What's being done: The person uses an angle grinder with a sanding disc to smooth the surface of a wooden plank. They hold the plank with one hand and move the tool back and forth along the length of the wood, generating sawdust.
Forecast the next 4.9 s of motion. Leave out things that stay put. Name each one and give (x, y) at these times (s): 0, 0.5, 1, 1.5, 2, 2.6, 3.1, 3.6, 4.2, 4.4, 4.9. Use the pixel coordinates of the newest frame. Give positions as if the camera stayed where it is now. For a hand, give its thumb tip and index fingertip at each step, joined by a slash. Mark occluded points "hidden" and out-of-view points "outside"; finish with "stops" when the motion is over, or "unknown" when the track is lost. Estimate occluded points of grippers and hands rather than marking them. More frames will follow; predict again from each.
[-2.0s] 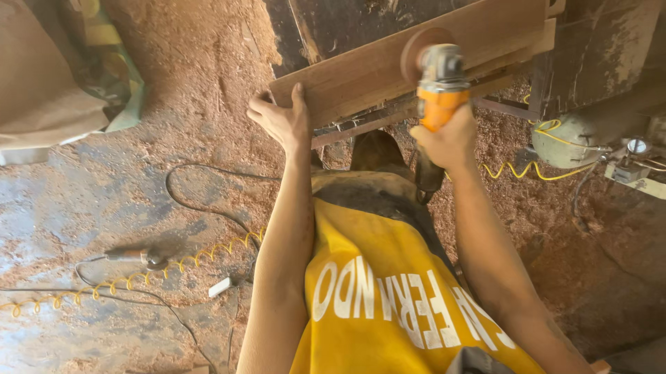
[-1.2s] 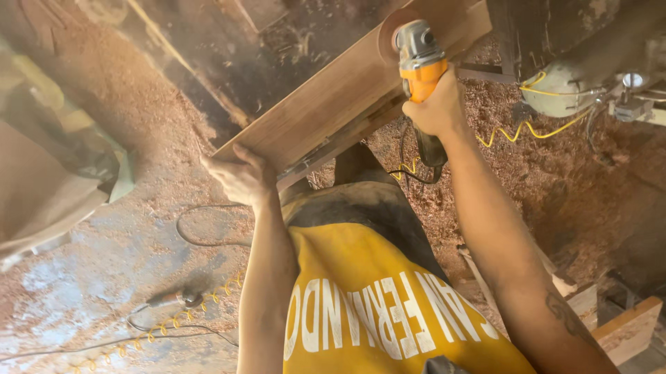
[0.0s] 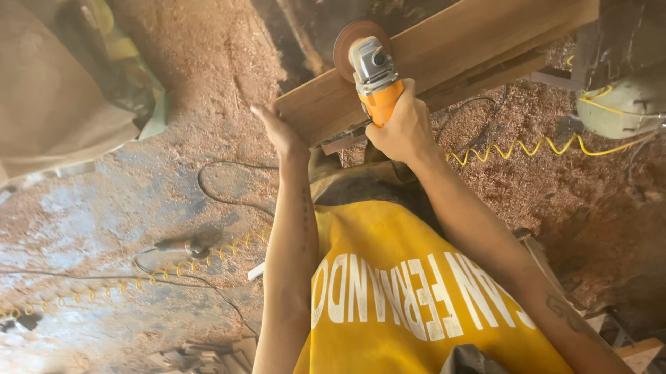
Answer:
orange angle grinder with sanding disc: (382, 101) (427, 92) (574, 29) (445, 81) (456, 107) (382, 102) outside (432, 9) outside outside outside
long wooden plank: (427, 54) (406, 64) (418, 70) (354, 44) (361, 39) (383, 34) (368, 24) (350, 25) (363, 17) (363, 20) (368, 20)
left hand: (253, 109)/(273, 100) (282, 95)/(282, 111) (292, 108)/(302, 127) (256, 103)/(255, 123) (257, 89)/(257, 104) (260, 68)/(270, 88) (249, 91)/(263, 109) (251, 93)/(259, 106) (245, 99)/(257, 111) stops
right hand: (373, 121)/(395, 90) (409, 110)/(438, 76) (538, 53)/(569, 24) (429, 94)/(459, 69) (427, 120)/(456, 94) (379, 123)/(399, 89) (476, 16)/outside (430, 38)/outside outside outside outside

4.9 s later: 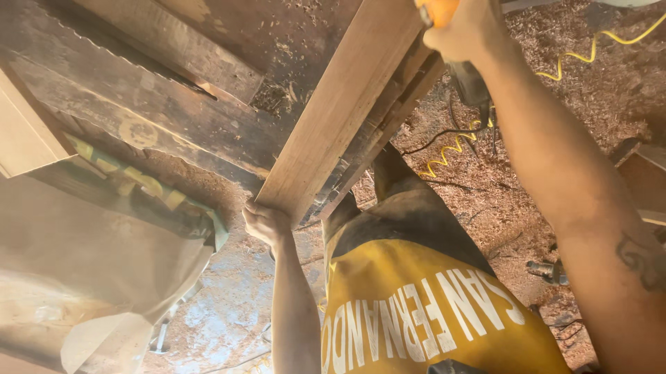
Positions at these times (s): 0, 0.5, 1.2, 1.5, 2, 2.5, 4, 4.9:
orange angle grinder with sanding disc: (441, 14) (370, 119) (434, 19) (387, 48) (368, 114) (455, 26) (397, 123) (353, 151)
long wooden plank: (339, 96) (327, 103) (327, 87) (304, 107) (305, 105) (338, 90) (326, 93) (361, 105)
left hand: (243, 203)/(259, 203) (244, 201)/(259, 202) (240, 214)/(258, 216) (231, 213)/(247, 217) (241, 213)/(246, 217) (245, 207)/(257, 209) (242, 206)/(261, 209) (246, 185)/(260, 189)
right hand: (433, 37)/(442, 11) (374, 141)/(385, 98) (424, 53)/(452, 5) (387, 83)/(406, 47) (373, 142)/(381, 103) (442, 54)/(476, 1) (408, 142)/(415, 95) (352, 169)/(367, 129)

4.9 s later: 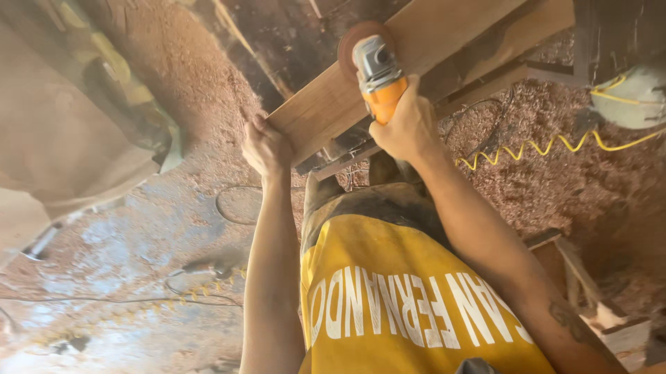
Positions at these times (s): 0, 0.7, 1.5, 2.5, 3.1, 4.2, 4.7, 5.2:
orange angle grinder with sanding disc: (386, 99) (429, 115) (380, 162) (430, 85) (550, 38) (540, 94) (497, 58) (470, 70)
long wooden plank: (395, 60) (395, 74) (404, 67) (389, 63) (377, 78) hidden (277, 63) (304, 77)
left hand: (255, 115)/(266, 126) (269, 108)/(275, 125) (275, 102)/(282, 119) (253, 104)/(263, 122) (239, 118)/(241, 132) unknown
right hand: (380, 117)/(406, 79) (405, 134)/(439, 99) (373, 176)/(398, 144) (415, 106)/(454, 65) (513, 61)/(568, 24) (510, 99)/(535, 79) (467, 76)/(491, 35) (432, 94)/(447, 61)

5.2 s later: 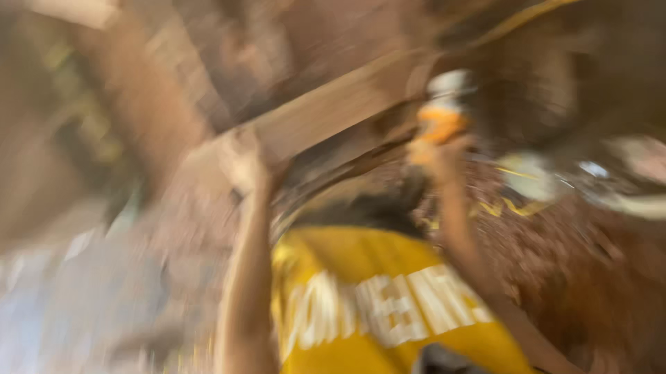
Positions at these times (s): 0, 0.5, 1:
orange angle grinder with sanding disc: (440, 126) (456, 130) (464, 127)
long wooden plank: (307, 119) (306, 132) (308, 138)
left hand: (283, 153)/(240, 136) (302, 179)/(262, 161) (300, 189)/(260, 157)
right hand: (412, 140)/(423, 118) (442, 151)/(458, 126) (445, 141)/(452, 121)

